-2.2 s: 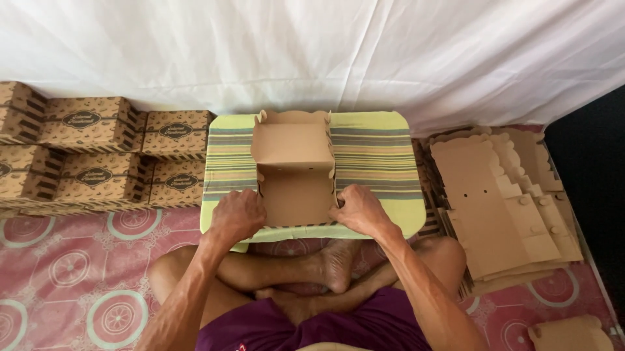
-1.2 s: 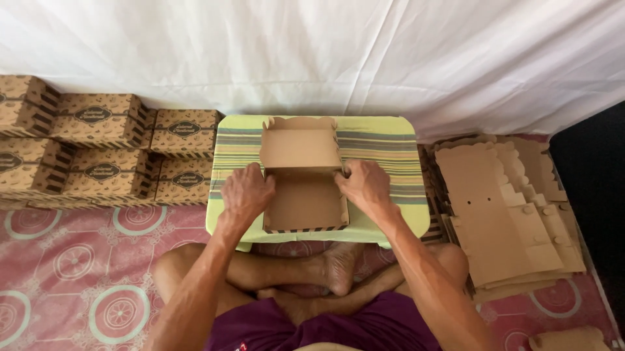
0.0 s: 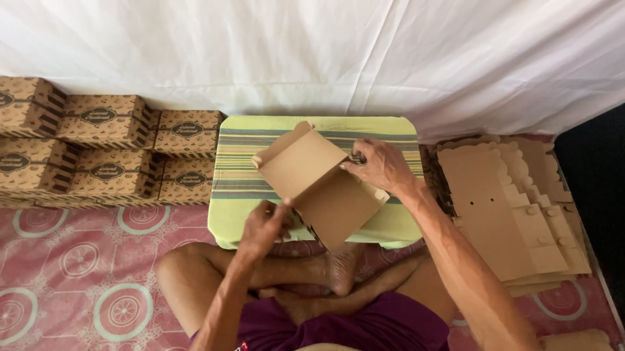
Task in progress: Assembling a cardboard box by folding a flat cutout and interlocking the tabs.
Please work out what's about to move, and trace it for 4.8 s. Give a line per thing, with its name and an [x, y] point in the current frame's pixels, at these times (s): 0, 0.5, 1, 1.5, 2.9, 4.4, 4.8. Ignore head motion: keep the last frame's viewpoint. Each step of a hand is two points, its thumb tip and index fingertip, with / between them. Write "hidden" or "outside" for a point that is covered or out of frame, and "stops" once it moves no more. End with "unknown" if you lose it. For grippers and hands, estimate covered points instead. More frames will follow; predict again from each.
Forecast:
left hand: [289, 201]/[282, 213] [251, 169]/[249, 175] [271, 178]/[248, 163] [277, 187]/[250, 156] [304, 124]/[318, 116] [277, 184]/[263, 190] [279, 187]/[267, 185]
right hand: [346, 166]/[357, 159] [336, 160]/[337, 145] [342, 153]/[338, 139] [332, 135]/[330, 117] [330, 132]/[326, 125] [330, 131]/[325, 121] [294, 181]/[295, 175]

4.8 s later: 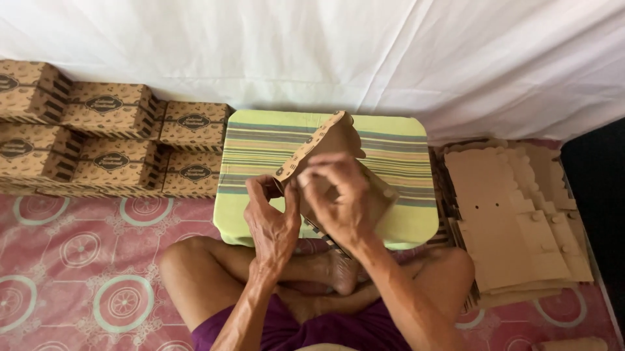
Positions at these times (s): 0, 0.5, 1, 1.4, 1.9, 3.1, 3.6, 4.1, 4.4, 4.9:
left hand: [289, 181]/[277, 179] [291, 187]/[272, 183] [296, 198]/[278, 184] [284, 200]/[280, 194] [282, 197]/[282, 194] [283, 193]/[285, 195] [285, 191]/[288, 193] [290, 192]/[292, 193] [289, 192]/[291, 193] [278, 197]/[279, 182]
right hand: [305, 176]/[306, 170] [285, 188]/[292, 182] [286, 183]/[290, 185] [289, 183]/[292, 189] [290, 187]/[291, 191] [292, 190]/[295, 192] [298, 190]/[300, 191] [304, 188]/[303, 192] [299, 186]/[298, 191] [300, 184]/[299, 187]

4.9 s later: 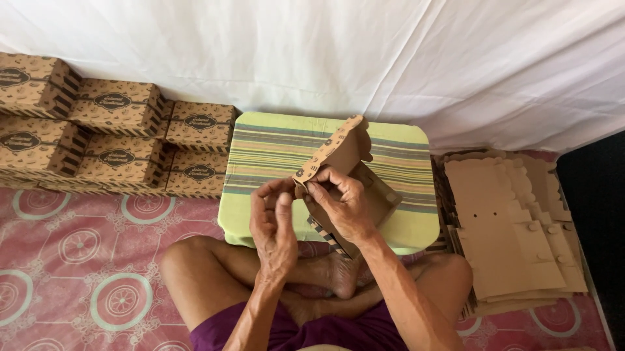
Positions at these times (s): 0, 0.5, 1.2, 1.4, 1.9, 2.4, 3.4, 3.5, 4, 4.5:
brown cardboard box with printed lid: [350, 179] [347, 180] [346, 180] [347, 178] [347, 178] [348, 178] [338, 185] [332, 181] [300, 195] [304, 192]
left hand: [285, 196]/[285, 181] [298, 197]/[289, 183] [297, 196]/[292, 185] [295, 196]/[293, 187] [289, 197]/[294, 185] [290, 199]/[295, 185] [315, 202]/[303, 186] [308, 195]/[294, 178] [259, 173]/[263, 143] [263, 176]/[249, 150]
right hand: [306, 185]/[304, 187] [306, 183]/[303, 188] [296, 191]/[300, 190] [295, 189]/[299, 191] [295, 188]/[302, 191] [299, 186]/[303, 192] [386, 183]/[390, 175] [391, 190]/[394, 186] [362, 222]/[361, 213] [350, 181]/[356, 169]

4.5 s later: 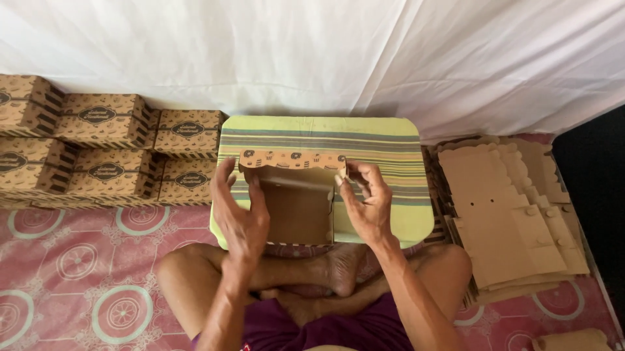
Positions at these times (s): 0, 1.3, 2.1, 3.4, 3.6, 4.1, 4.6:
brown cardboard box with printed lid: [293, 196] [283, 192] [283, 194] [283, 196] [283, 195] [281, 200] [308, 188]
left hand: [249, 182]/[231, 158] [328, 178]/[326, 185] [330, 180]/[328, 188] [328, 183]/[324, 187] [326, 181]/[323, 187] [320, 187]/[320, 186] [254, 185]/[243, 179]
right hand: [339, 180]/[345, 168] [348, 174]/[346, 175] [348, 172]/[346, 175] [341, 199]/[340, 172] [337, 203]/[336, 173] [333, 188]/[338, 161] [358, 157]/[351, 140]

